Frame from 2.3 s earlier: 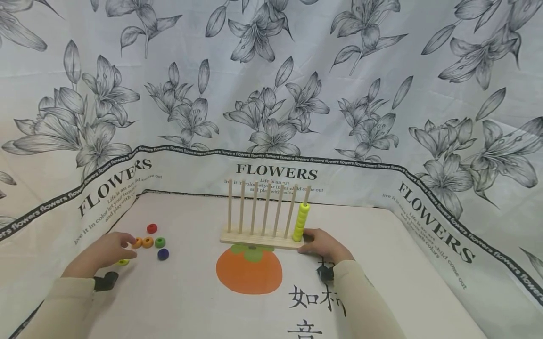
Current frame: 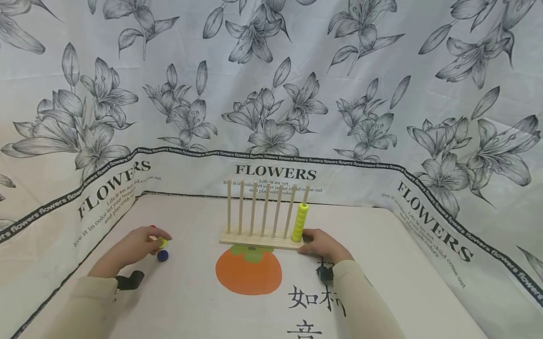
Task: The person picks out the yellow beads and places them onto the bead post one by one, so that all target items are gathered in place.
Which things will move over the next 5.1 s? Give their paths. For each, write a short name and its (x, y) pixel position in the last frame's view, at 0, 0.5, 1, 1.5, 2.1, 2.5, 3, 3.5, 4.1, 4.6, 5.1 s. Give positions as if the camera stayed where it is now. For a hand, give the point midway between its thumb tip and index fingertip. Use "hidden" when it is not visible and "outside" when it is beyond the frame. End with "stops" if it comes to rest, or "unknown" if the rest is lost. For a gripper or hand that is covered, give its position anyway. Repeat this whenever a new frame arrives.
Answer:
yellow bead: (164, 243) (181, 238) (198, 232) (213, 225) (227, 222) (231, 221) (239, 220) (257, 213) (274, 203) (289, 193) (300, 185)
left hand: (177, 242) (194, 240) (211, 235) (224, 228) (240, 224) (244, 222) (253, 221) (269, 213) (285, 205) (300, 194) (312, 185)

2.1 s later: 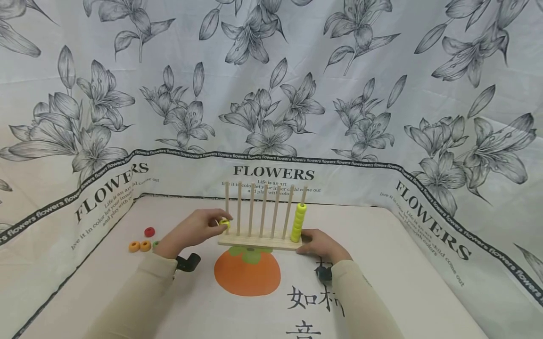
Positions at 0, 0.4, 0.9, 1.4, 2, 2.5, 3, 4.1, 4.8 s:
yellow bead: (225, 223) (229, 222) (237, 221) (255, 213) (272, 204) (287, 194) (298, 185) (306, 180) (307, 186)
left hand: (238, 225) (242, 223) (251, 222) (267, 214) (283, 205) (298, 194) (309, 186) (316, 180) (316, 186)

